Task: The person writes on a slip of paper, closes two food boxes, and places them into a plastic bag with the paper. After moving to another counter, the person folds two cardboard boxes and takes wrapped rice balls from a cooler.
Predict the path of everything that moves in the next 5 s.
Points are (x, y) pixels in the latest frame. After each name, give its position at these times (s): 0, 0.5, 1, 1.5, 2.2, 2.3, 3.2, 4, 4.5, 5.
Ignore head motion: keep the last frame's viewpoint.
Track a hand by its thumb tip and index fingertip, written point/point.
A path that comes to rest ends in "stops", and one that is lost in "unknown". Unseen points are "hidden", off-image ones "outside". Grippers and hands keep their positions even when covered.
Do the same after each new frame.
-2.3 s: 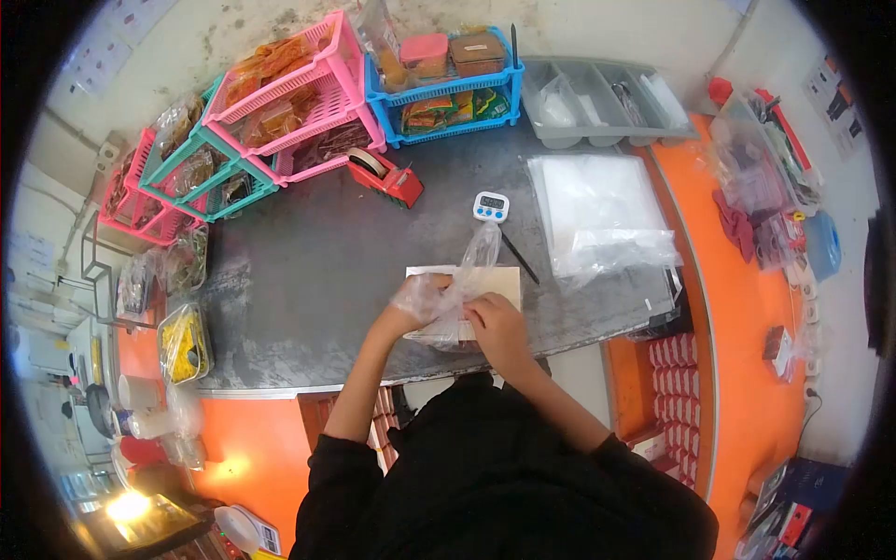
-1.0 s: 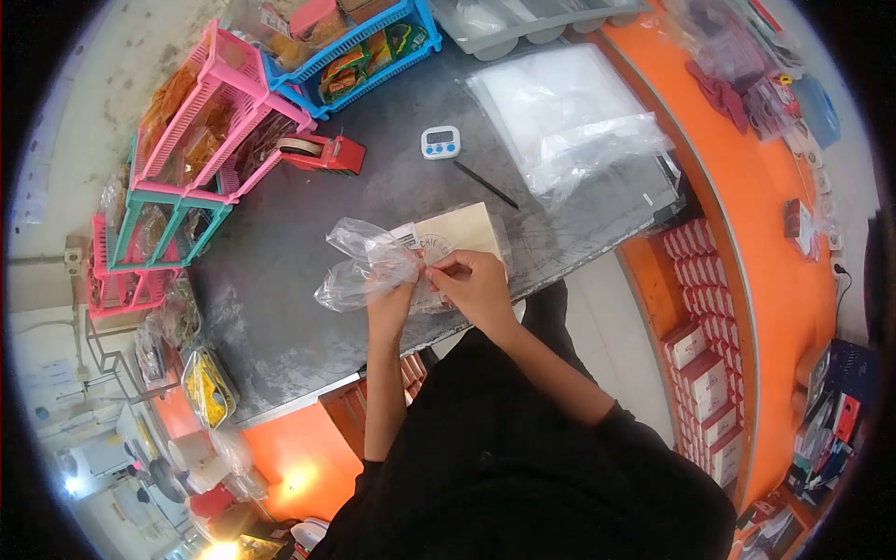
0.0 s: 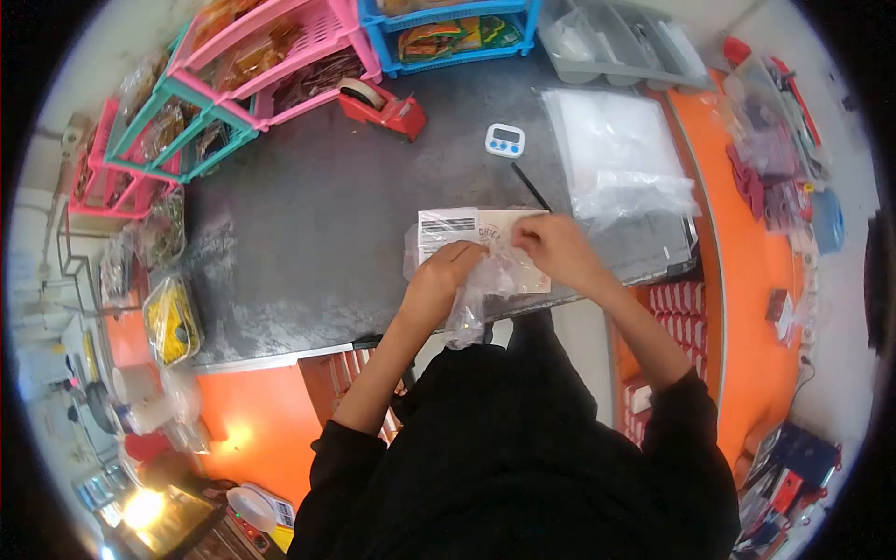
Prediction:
food box in clear plastic bag with paper slip: (483, 245) (485, 242) (528, 250) (805, 341) (785, 310) (790, 310) hidden hidden hidden hidden
clear plastic glove: (479, 291) (505, 280) (635, 312) (822, 390) hidden hidden hidden hidden hidden hidden
left hand: (470, 269)/(483, 248) (468, 267)/(474, 252) (581, 309)/(531, 256) (750, 330)/(758, 304) (778, 327)/(791, 308) (773, 325)/(784, 304) outside outside outside outside
right hand: (521, 238)/(519, 236) (511, 262)/(517, 242) (632, 272)/(619, 265) (833, 361)/(833, 355) (814, 336)/(821, 332) (808, 366)/(817, 366) (507, 526)/(502, 523) outside outside outside

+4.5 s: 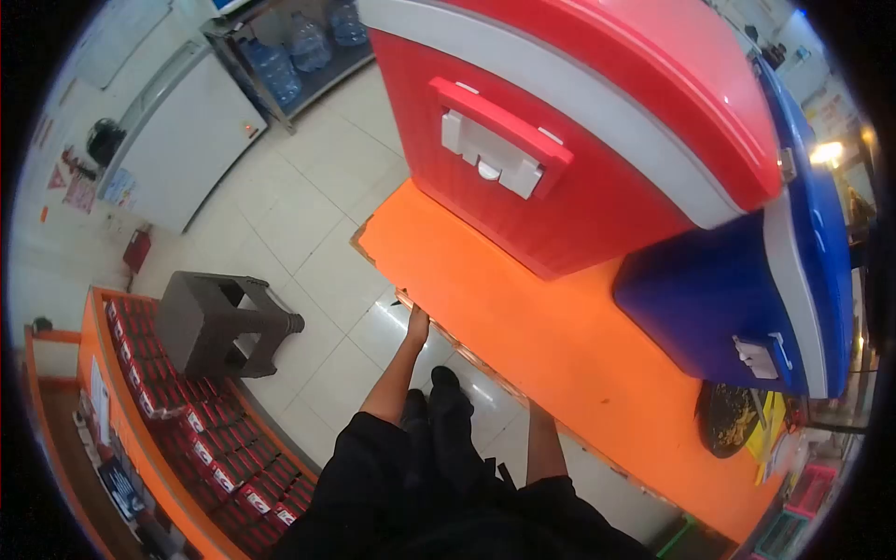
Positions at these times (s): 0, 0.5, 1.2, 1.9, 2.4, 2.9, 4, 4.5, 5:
orange and blue Mang Katsu box: hidden hidden outside (735, 474) (780, 484) (775, 507) (799, 462) stops
orange and blue Mang Katsu box: hidden (497, 389) outside (728, 518) (753, 511) (753, 511) (742, 507) (735, 535) (767, 509)
orange and blue Mang Katsu box: hidden hidden (593, 532) (739, 440) (765, 463) stops
orange and blue Mang Katsu box: hidden (453, 348) (625, 441) (721, 482) (742, 475) stops
left hand: (428, 293)/(429, 289) (442, 320)/(443, 318) (583, 558)/(578, 547) (741, 465)/(729, 460) (778, 480)/(790, 457) (782, 534)/(791, 515) (741, 526)/(751, 518) (739, 543)/(738, 532) (779, 498)/(775, 482)
right hand: (541, 359)/(537, 356) (528, 382)/(526, 375) outside (750, 507)/(747, 501) unknown

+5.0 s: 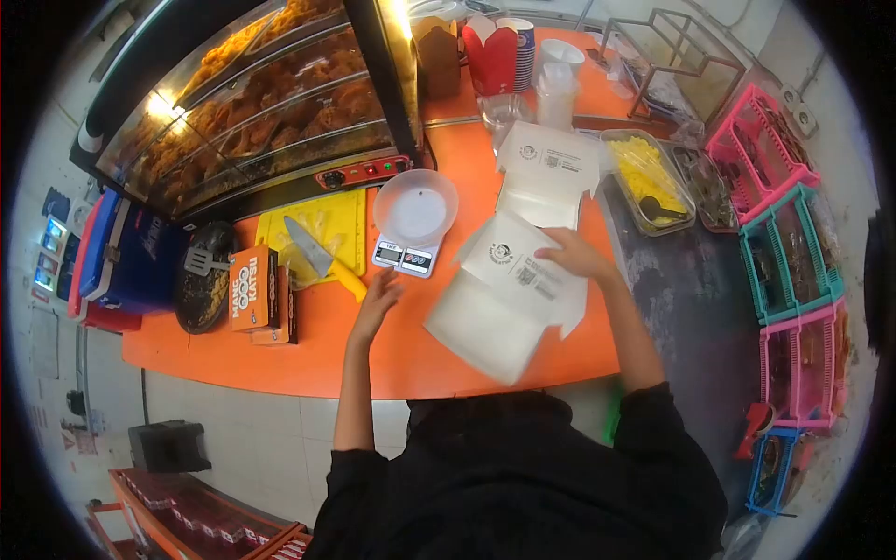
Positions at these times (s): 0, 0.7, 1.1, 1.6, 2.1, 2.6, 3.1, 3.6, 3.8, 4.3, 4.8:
orange and blue Mang Katsu box: (546, 175) (546, 175) (546, 175) (546, 175) (546, 175) (546, 175) (546, 175) (571, 178) (575, 165) stops
orange and blue Mang Katsu box: (507, 297) (550, 221) (563, 243) stops
orange and blue Mang Katsu box: (253, 287) (253, 287) (253, 287) (238, 289) (322, 335) (504, 351) (603, 332) (633, 333) (610, 246) (476, 225) (469, 196)
left hand: (397, 277)/(392, 265) (444, 260)/(378, 242) (349, 303)/(294, 315) (295, 348)/(264, 336) (322, 352)/(294, 300) (463, 265)/(491, 259) (463, 230)/(452, 222) (532, 218)/(530, 202) (534, 223)/(541, 213) (448, 243)/(446, 222) (424, 286)/(422, 259)
right hand: (529, 248)/(523, 226) (571, 195)/(562, 192) (433, 237)/(412, 221) (240, 302)/(228, 301) (330, 355)/(331, 322) (571, 339)/(567, 325) (672, 335)/(669, 324) (697, 339)/(695, 332) (687, 243)/(691, 233) (473, 168)/(465, 159) (468, 153)/(459, 142)

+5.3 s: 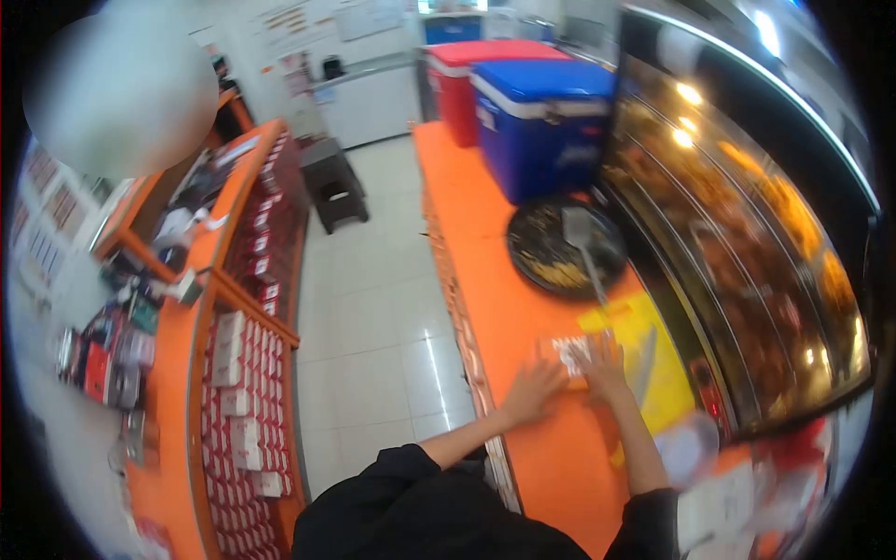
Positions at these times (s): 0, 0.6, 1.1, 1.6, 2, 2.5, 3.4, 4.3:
orange and blue Mang Katsu box: (577, 358) (505, 390) (590, 505) (699, 534) (649, 530) hidden hidden hidden
left hand: (549, 404)/(568, 372) (512, 409)/(510, 375) (538, 469)/(545, 464) (492, 483)/(502, 471) (398, 406)/(404, 401) (321, 328)/(322, 330) (333, 257)/(334, 263) (371, 169)/(371, 173)
right hand: (589, 395)/(574, 345) (492, 419)/(531, 369) (626, 521)/(640, 501) (712, 529)/(736, 517) (439, 397)/(442, 377) (384, 257)/(383, 252) (421, 48)/(428, 43) (442, 40)/(452, 41)

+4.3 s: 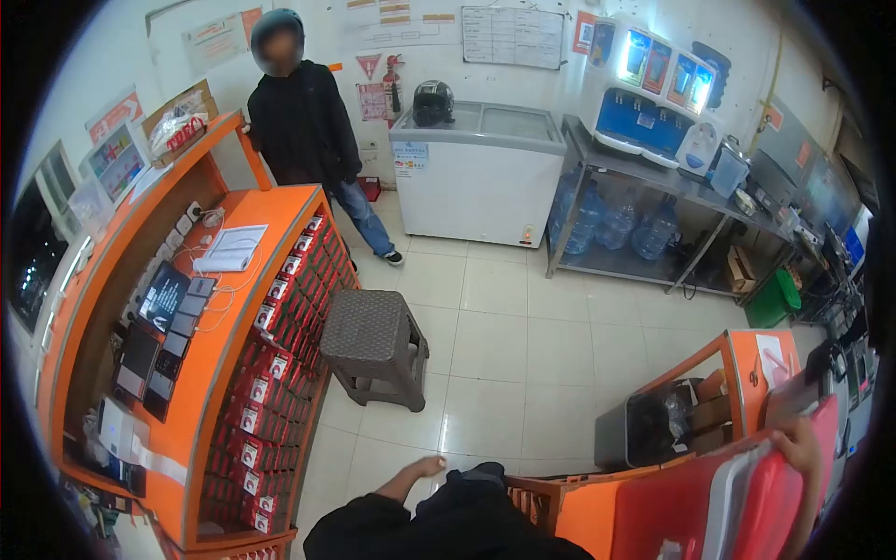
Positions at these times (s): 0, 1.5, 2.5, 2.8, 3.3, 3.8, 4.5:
paper-wrapped rice ball: hidden hidden hidden (785, 466) (714, 403) (753, 398) (750, 432)
paper-wrapped rice ball: hidden hidden hidden hidden hidden (694, 526) (770, 417)
left hand: (447, 465)/(446, 456) (743, 489)/(743, 489) (742, 493)/(736, 488) (778, 446)/(789, 412) (719, 387)/(710, 396) (760, 373)/(751, 391) (765, 388)/(763, 403)

